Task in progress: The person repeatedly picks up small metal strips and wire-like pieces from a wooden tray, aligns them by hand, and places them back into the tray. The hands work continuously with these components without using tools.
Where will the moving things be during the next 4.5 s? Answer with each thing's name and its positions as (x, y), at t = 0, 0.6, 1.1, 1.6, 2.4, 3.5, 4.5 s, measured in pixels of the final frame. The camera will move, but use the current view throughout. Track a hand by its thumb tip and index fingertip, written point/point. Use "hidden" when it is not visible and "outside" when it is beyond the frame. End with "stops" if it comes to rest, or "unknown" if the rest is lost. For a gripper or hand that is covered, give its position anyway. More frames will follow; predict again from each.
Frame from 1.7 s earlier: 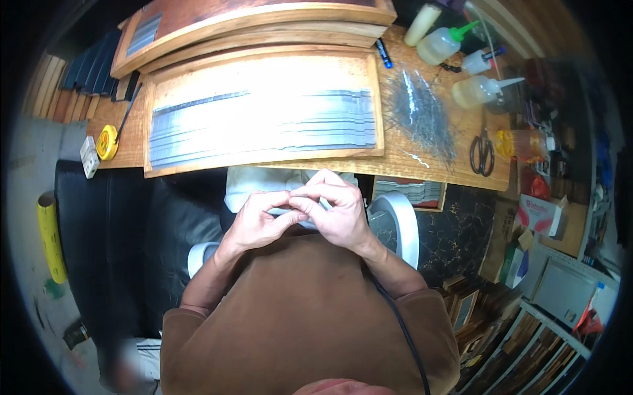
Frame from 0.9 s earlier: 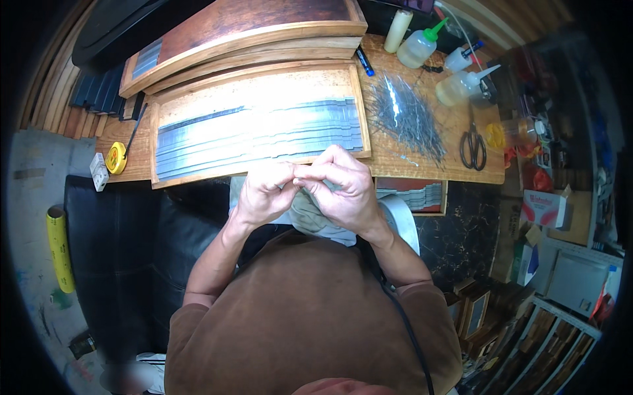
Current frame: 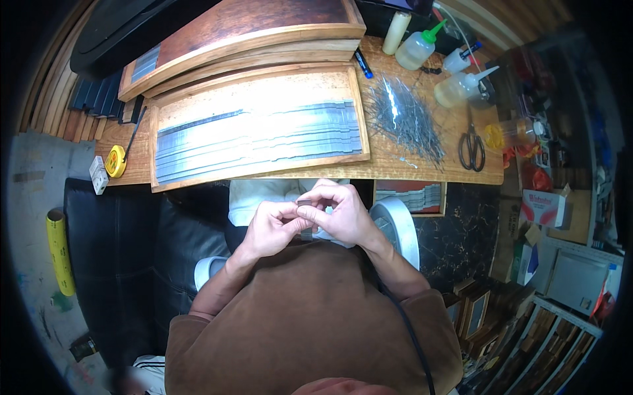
silver metal link band: (307, 207) (304, 207) (297, 214) (288, 222) (284, 222) hidden hidden
left hand: (310, 220)/(315, 217) (310, 201)/(312, 204) (296, 217)/(294, 219) (289, 227)/(293, 222) (292, 230)/(292, 226) (269, 217)/(264, 225) (272, 219)/(273, 212)
right hand: (300, 208)/(299, 204) (304, 189)/(299, 193) (288, 217)/(287, 209) (283, 228)/(279, 218) (280, 228)/(277, 219) (260, 221)/(257, 210) (264, 223)/(261, 212)

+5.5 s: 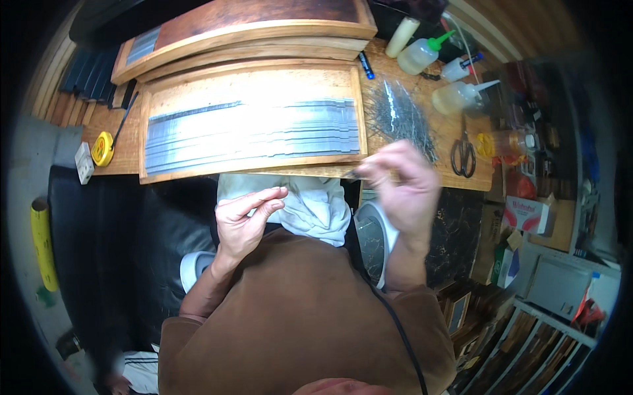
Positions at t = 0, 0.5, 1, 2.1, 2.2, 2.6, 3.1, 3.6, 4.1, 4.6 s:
silver metal link band: (318, 182) hidden hidden (304, 205) (305, 206) (304, 215) (305, 208) (304, 206) hidden hidden
left hand: (280, 202)/(281, 187) (321, 193)/(330, 181) (310, 171)/(319, 167) (311, 217)/(317, 211) (311, 218)/(318, 212) (310, 222)/(317, 218) (312, 198)/(316, 202) (312, 197)/(315, 200) (301, 189)/(309, 183) (306, 176)/(312, 175)
right hand: (360, 167)/(364, 166) (322, 191)/(323, 185) (312, 181)/(310, 171) (303, 204)/(304, 199) (304, 204)/(305, 199) (301, 204)/(302, 204) (308, 184)/(303, 191) (307, 182)/(303, 188) (300, 201)/(303, 184) (307, 179)/(306, 172)

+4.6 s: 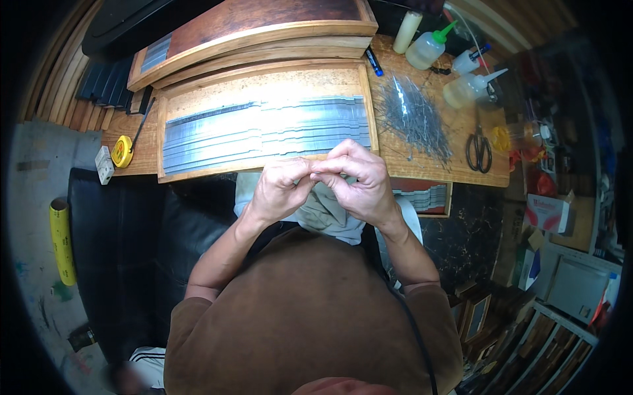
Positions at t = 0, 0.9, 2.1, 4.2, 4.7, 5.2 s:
silver metal link band: hidden (312, 203) (280, 196) stops
left hand: (317, 173)/(322, 171) (319, 196)/(323, 198) (281, 192)/(286, 194) stops
right hand: (316, 175)/(314, 167) (314, 182)/(309, 189) (313, 190)/(316, 191) outside outside outside

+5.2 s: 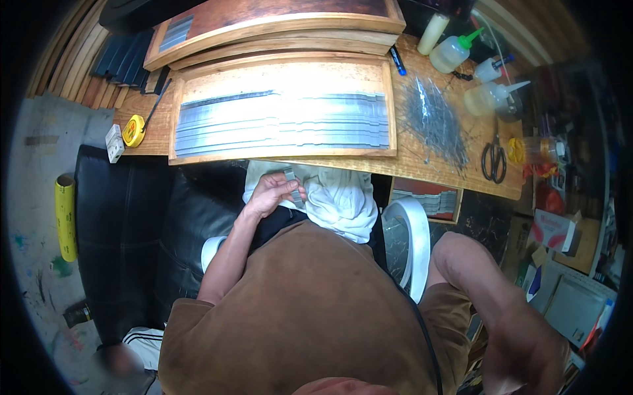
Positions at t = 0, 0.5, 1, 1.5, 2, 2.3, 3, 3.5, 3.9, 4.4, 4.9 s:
silver metal link band: (294, 188) (294, 187) (294, 188) (294, 187) (312, 211) (331, 200) hidden hidden hidden (331, 201) (330, 195)
left hand: (295, 183)/(300, 184) (295, 183)/(299, 183) (295, 182)/(299, 184) (296, 183)/(300, 185) (318, 205)/(321, 207) (337, 194)/(340, 198) (335, 202)/(337, 198) (342, 169)/(343, 169) (338, 193)/(335, 192) (338, 196)/(343, 197) (334, 199)/(337, 197)
right hand: outside outside outside (516, 390)/(458, 370) (347, 244)/(351, 238) (333, 183)/(329, 191) (330, 192)/(330, 188) (344, 169)/(345, 159) (336, 186)/(339, 178) (335, 183)/(332, 191) (329, 188)/(327, 185)

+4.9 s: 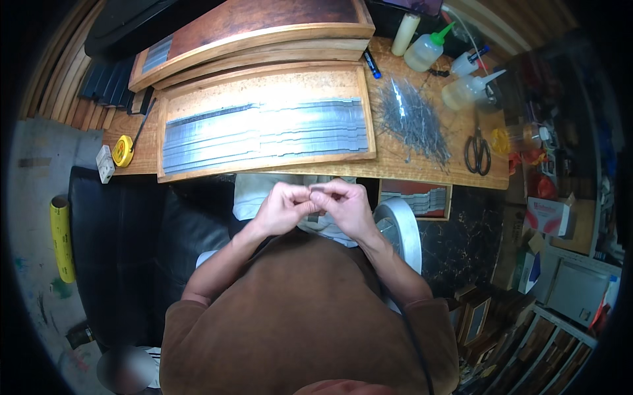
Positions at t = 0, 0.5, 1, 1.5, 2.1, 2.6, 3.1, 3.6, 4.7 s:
silver metal link band: (315, 201) (302, 211) (288, 209) (282, 212) (284, 209) (290, 217) (286, 210) (288, 211) (313, 192)
left hand: (320, 205)/(323, 203) (306, 211)/(308, 207) (292, 209)/(295, 205) (288, 215)/(291, 213) (293, 219)/(293, 216) (299, 219)/(297, 224) (284, 206)/(289, 200) (294, 215)/(295, 204) (287, 168)/(307, 167)
right hand: (314, 195)/(311, 192) (298, 215)/(296, 205) (285, 213)/(281, 202) (283, 216)/(278, 207) (282, 214)/(280, 208) (282, 208)/(285, 208) (292, 223)/(304, 207) (298, 223)/(314, 214) (311, 214)/(329, 211)

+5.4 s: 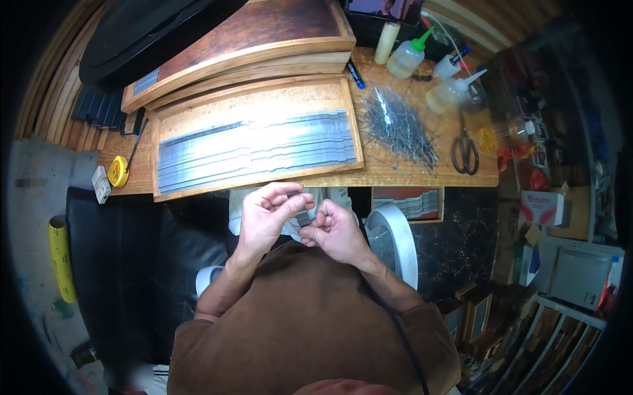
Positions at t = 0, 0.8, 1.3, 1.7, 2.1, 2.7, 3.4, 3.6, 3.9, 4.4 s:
silver metal link band: (300, 208) (303, 205) (312, 217) (311, 215) (310, 227) (309, 226) (305, 220) (305, 217) (302, 214) (254, 157)
left hand: (297, 196)/(300, 186) (308, 209)/(303, 216) (317, 227)/(318, 230) (315, 223)/(317, 224) (315, 221)/(318, 223) (318, 219)/(321, 224) (311, 212)/(315, 216) (309, 208)/(311, 213) (304, 222)/(307, 220) (252, 175)/(225, 130)
right hand: (302, 228)/(318, 225) (306, 222)/(317, 219) (307, 213)/(306, 217) (306, 212)/(305, 215) (309, 212)/(305, 204) (314, 210)/(305, 201) (307, 203)/(302, 206) (305, 196)/(304, 207) (300, 217)/(297, 208) (246, 129)/(240, 123)

